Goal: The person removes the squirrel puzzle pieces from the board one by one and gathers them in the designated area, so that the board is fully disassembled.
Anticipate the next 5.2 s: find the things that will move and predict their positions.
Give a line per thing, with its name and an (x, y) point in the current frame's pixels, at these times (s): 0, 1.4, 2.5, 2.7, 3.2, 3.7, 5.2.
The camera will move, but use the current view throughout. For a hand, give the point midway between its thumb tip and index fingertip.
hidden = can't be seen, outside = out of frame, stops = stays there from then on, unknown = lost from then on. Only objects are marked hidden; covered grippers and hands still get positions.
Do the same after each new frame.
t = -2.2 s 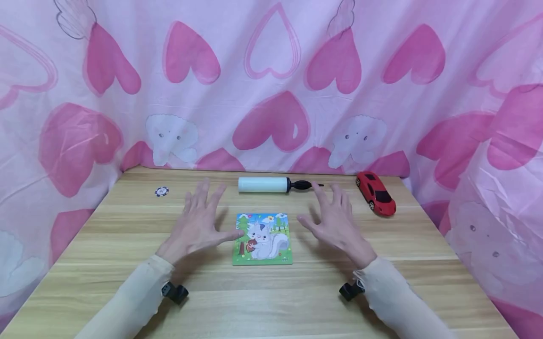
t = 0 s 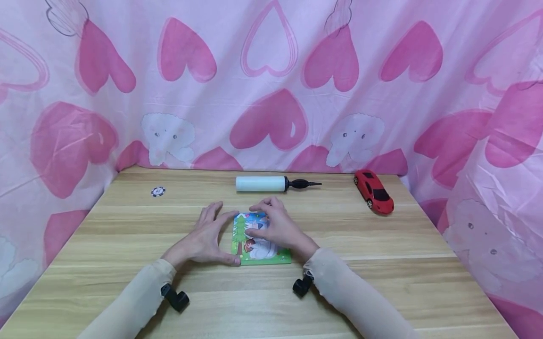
puzzle piece with treetop and blue sky: (245, 222) (252, 221) (281, 197) (292, 192) (327, 185) (348, 189) (346, 218)
right hand: (248, 221) (248, 223) (286, 198) (297, 192) (333, 185) (354, 189) (353, 219)

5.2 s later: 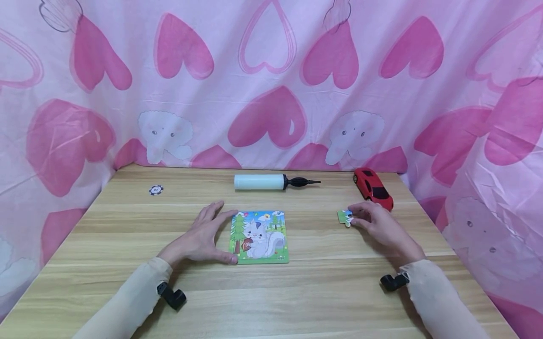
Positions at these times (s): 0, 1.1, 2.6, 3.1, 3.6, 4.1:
right hand: (352, 217) (347, 203) (260, 205) (250, 226) (245, 237) (244, 239)

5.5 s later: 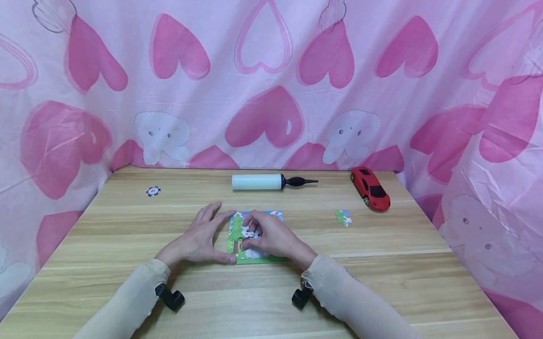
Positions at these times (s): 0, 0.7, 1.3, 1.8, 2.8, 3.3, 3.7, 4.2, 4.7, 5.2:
puzzle piece with tree and squirrel face: (243, 233) (244, 233) (247, 223) (275, 200) (343, 189) (354, 203) (353, 221) (351, 233) stops
right hand: (242, 238) (242, 237) (248, 225) (276, 203) (346, 191) (357, 206) (358, 225) (354, 235) stops

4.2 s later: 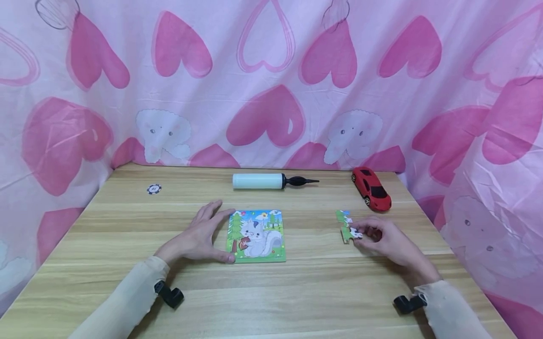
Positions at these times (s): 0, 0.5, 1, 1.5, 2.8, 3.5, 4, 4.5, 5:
right hand: (355, 236) (353, 237) (354, 237) (352, 227) (265, 197) (252, 222) (246, 237) (241, 247) (241, 248)

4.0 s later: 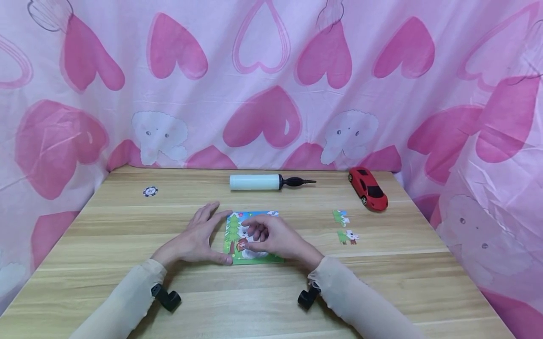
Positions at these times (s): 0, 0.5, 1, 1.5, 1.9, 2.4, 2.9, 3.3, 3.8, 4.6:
puzzle piece with trunk and acorn: (238, 250) (238, 250) (238, 250) (238, 249) (238, 248) (239, 246) (241, 235) (256, 217) (283, 196) (322, 184)
right hand: (243, 239) (238, 248) (238, 250) (238, 249) (237, 250) (237, 248) (241, 235) (257, 217) (285, 195) (325, 184)

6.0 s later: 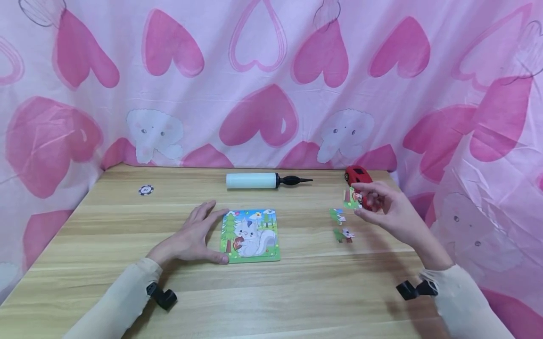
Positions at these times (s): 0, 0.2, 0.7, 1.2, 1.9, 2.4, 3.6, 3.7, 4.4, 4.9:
puzzle piece with trunk and acorn: (352, 199) (353, 209) (350, 236) (354, 256) (354, 261) (354, 262) (354, 263) (354, 263) hidden hidden
right hand: (357, 200) (356, 210) (353, 236) (356, 257) (356, 261) (356, 261) (333, 203) (328, 199) (286, 189) (263, 189)

